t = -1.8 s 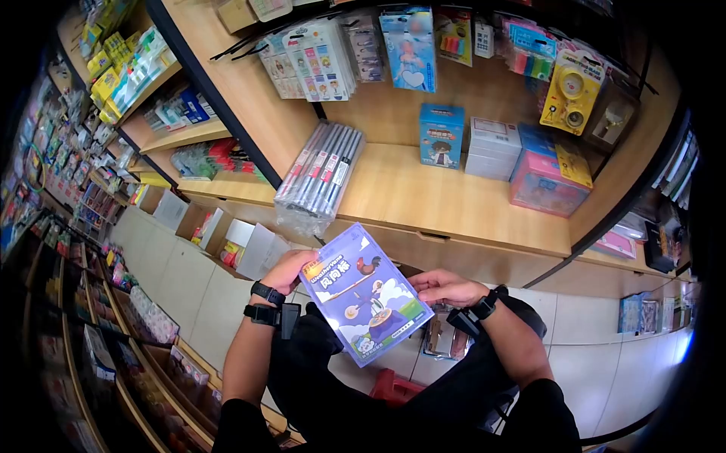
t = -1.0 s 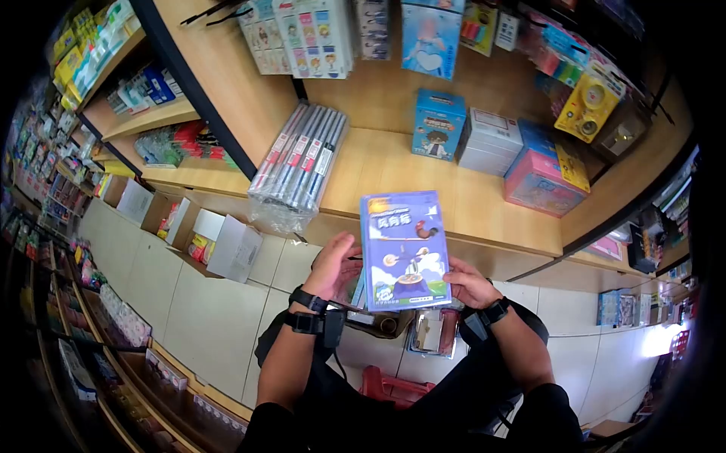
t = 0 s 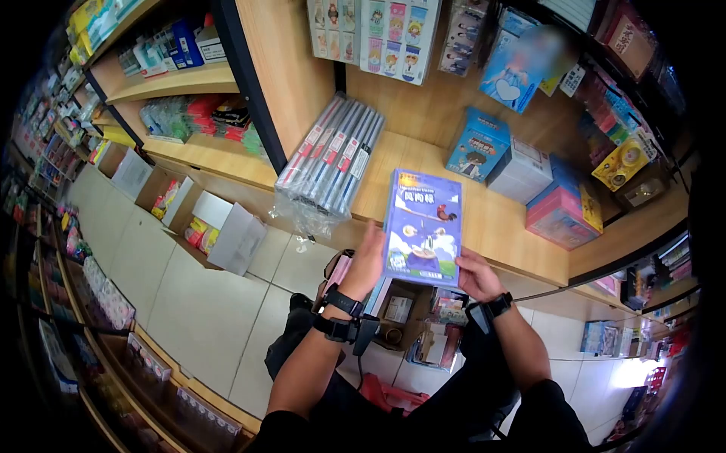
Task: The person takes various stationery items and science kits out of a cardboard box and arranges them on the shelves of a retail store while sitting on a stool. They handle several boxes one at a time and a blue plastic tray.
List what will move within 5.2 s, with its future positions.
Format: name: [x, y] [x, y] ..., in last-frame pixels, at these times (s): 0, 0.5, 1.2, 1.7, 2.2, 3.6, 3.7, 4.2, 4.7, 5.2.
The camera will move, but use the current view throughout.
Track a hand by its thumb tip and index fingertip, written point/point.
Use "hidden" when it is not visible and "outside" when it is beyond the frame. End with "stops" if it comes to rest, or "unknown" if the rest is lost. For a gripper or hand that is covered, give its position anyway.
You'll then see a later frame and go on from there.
stack of purple weather vane kits: [424, 228] [401, 169] [399, 163] [399, 159] [400, 159] [401, 157] [401, 161] [486, 233] [509, 236] [512, 226]
left hand: [380, 232]/[372, 223] [372, 228]/[369, 226] [339, 217]/[337, 210] [312, 212]/[315, 206] [309, 213]/[316, 208] [315, 214]/[322, 207] [317, 214]/[322, 208] [469, 274]/[459, 241] [487, 272]/[495, 251] [485, 255]/[493, 236]
right hand: [459, 255]/[444, 243] [427, 183]/[417, 184] [418, 196]/[426, 177] [413, 194]/[424, 176] [413, 194]/[425, 174] [417, 178]/[416, 177] [419, 181]/[419, 179] [508, 270]/[508, 261] [525, 271]/[527, 264] [521, 276]/[528, 260]

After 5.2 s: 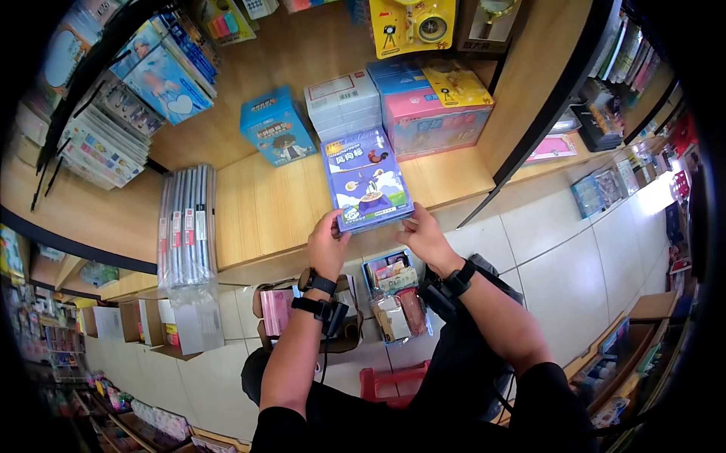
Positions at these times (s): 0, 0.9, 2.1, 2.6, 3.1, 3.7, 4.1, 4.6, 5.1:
stack of traffic light kits: [303, 309] [303, 309] [267, 338] [296, 339] [318, 321] [335, 300] [335, 301] [324, 317] [313, 318]
stack of pink kits: [277, 310] [277, 310] [277, 310] [277, 310] [277, 310] [285, 311] [290, 309] [243, 332] [245, 310]
left hand: [348, 232]/[340, 210] [339, 305]/[327, 294] [250, 365]/[248, 365] [262, 370]/[264, 361] [265, 344]/[275, 334] [284, 328]/[264, 322] [292, 326]/[277, 324] [228, 354]/[230, 345] [249, 334]/[260, 324]
right hand: [394, 234]/[398, 207] [395, 258]/[398, 229] [354, 287]/[353, 276] [347, 302]/[338, 296] [363, 299]/[355, 289] [369, 286]/[363, 274] [372, 285]/[367, 274] [377, 289]/[365, 284] [370, 296]/[357, 271]

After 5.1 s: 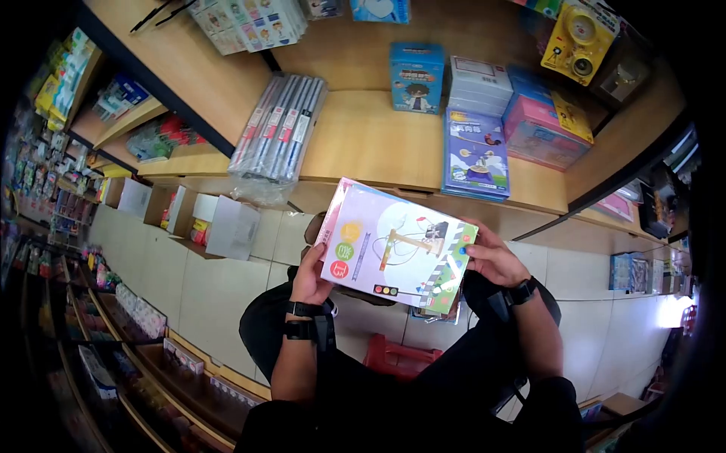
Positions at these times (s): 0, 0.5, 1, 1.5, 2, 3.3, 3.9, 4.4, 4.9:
stack of traffic light kits: [398, 248] [460, 201] [503, 174] [492, 154] [495, 144] [503, 139] [505, 137] [504, 138] [495, 138]
stack of pink kits: [334, 215] [410, 148] [443, 165] [471, 180] [493, 194] [494, 187] [496, 185] [493, 187] [485, 188]
left hand: [319, 243]/[333, 237] [374, 160]/[399, 157] [450, 197]/[449, 180] [457, 196]/[446, 165] [460, 191]/[452, 166] [453, 174]/[446, 150] [455, 172]/[449, 148] [458, 175]/[451, 156] [450, 184]/[442, 169]
right hand: [469, 243]/[458, 220] [516, 224]/[502, 205] [524, 211]/[524, 206] [499, 220]/[522, 201] [513, 202]/[525, 187] [521, 191]/[537, 172] [523, 187]/[537, 174] [523, 188]/[531, 178] [512, 195]/[520, 189]

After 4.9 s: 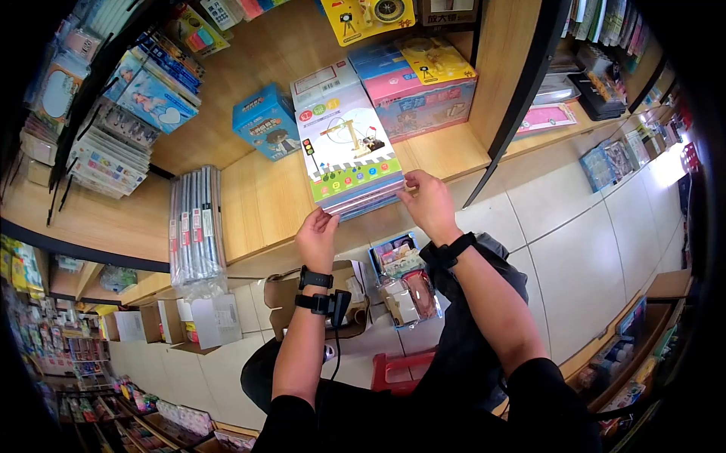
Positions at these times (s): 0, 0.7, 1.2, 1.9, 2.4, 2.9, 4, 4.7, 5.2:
clear card holder pack with red-white label: hidden hidden [287, 336] [287, 336] [287, 336] [284, 329] [251, 320] [277, 310] [311, 270]
left hand: [335, 214]/[322, 203] [340, 217]/[330, 212] [319, 218]/[316, 205] [314, 248]/[315, 239] [276, 331]/[275, 329] [299, 326]/[279, 320] [284, 334]/[242, 315] [307, 331]/[261, 300] [313, 315]/[294, 309]
right hand: [401, 190]/[408, 178] [401, 194]/[408, 185] [409, 199]/[410, 178] [394, 217]/[408, 190] [358, 255]/[368, 257] [348, 260]/[354, 259] [326, 268]/[330, 264] [312, 293]/[303, 289] [338, 263]/[338, 260]

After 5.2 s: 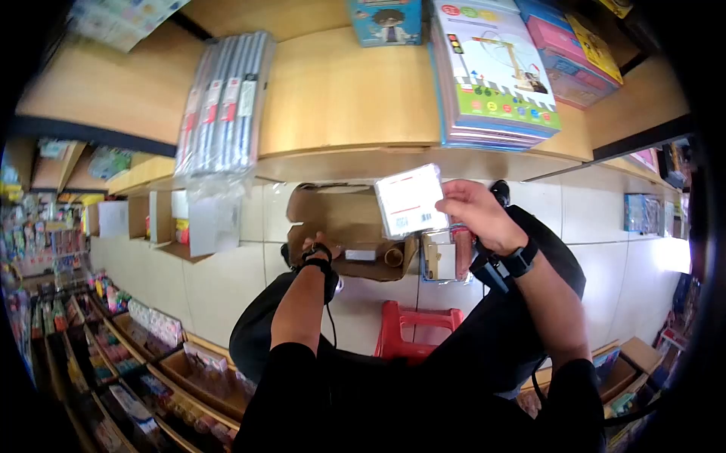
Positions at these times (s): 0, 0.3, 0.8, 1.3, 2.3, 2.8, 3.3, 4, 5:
clear card holder pack with red-white label: [411, 202] [434, 190] [438, 191] [416, 213] [387, 197] [376, 214] [359, 272] [368, 249] [602, 128]
clear card holder pack with red-white label: hidden hidden hidden hidden [307, 220] [278, 249] [302, 295] [324, 276] [587, 140]
left hand: [341, 243]/[319, 229] [356, 244]/[337, 223] [350, 227]/[333, 201] [339, 253]/[315, 209] [269, 244]/[316, 225] [288, 290]/[304, 227] [307, 216]/[357, 223] [369, 247]/[363, 211] [424, 272]/[395, 206]
right hand: [440, 202]/[435, 196] [445, 205]/[444, 198] [444, 197]/[444, 189] [428, 201]/[424, 200] [434, 189]/[406, 171] [426, 208]/[393, 190] [402, 257]/[369, 238] [395, 236]/[371, 225] [630, 147]/[618, 130]

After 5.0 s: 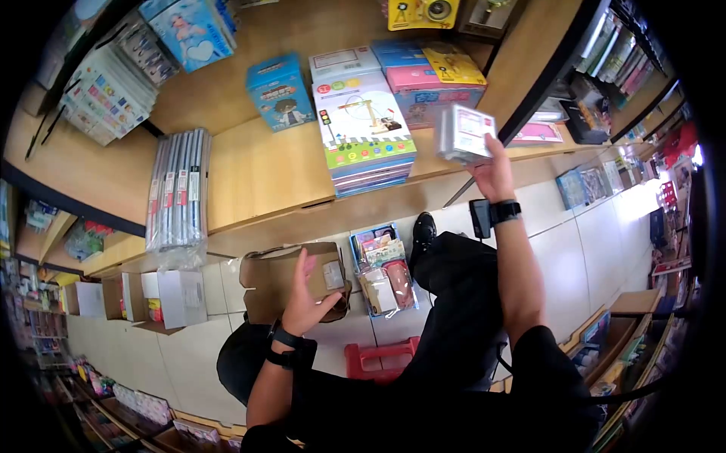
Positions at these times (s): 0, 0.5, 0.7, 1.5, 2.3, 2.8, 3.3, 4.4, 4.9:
stack of purple weather vane kits: [372, 188] [372, 188] [372, 188] [380, 187] [358, 214] [293, 224] [297, 220] stops
stack of traffic light kits: [362, 121] [362, 121] [362, 121] [365, 123] [338, 145] [276, 156] stops
stack of pink kits: [372, 179] [372, 179] [372, 179] [375, 179] [354, 203] [287, 214] stops
clear card holder pack with red-white label: [468, 131] [437, 137] [440, 138] [438, 140] stops
clear card holder pack with red-white label: [456, 147] [432, 157] [437, 158] hidden [436, 158] [436, 158] [436, 158] [441, 159] [433, 160]
left hand: [342, 291]/[305, 244] [335, 287]/[306, 244] [328, 284]/[297, 245] [338, 178]/[320, 169] [303, 192]/[312, 186] [239, 205]/[258, 199] [240, 229]/[250, 220] [441, 174]/[417, 150] [431, 176]/[415, 155]
right hand: [496, 133]/[484, 126] [451, 128]/[449, 131] [452, 130]/[451, 134] [421, 142]/[414, 139] [391, 167]/[389, 161] [311, 184]/[321, 176] [329, 196]/[345, 171] [458, 146]/[457, 141] [459, 144]/[463, 138]

